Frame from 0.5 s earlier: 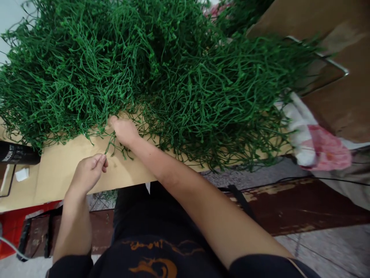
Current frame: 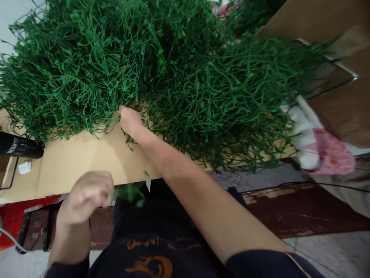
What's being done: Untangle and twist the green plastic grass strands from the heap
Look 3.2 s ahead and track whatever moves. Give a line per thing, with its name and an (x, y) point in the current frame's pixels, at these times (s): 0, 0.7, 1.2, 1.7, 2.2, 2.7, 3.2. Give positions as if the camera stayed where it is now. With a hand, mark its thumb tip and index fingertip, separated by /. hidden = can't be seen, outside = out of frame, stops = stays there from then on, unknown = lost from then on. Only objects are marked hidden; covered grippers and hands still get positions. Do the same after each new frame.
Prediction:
left hand: (107, 193)/(104, 210) (120, 134)/(110, 125) (123, 133)/(119, 141) (121, 133)/(121, 141) (130, 140)/(133, 153) (116, 121)/(117, 124) (122, 126)/(121, 133)

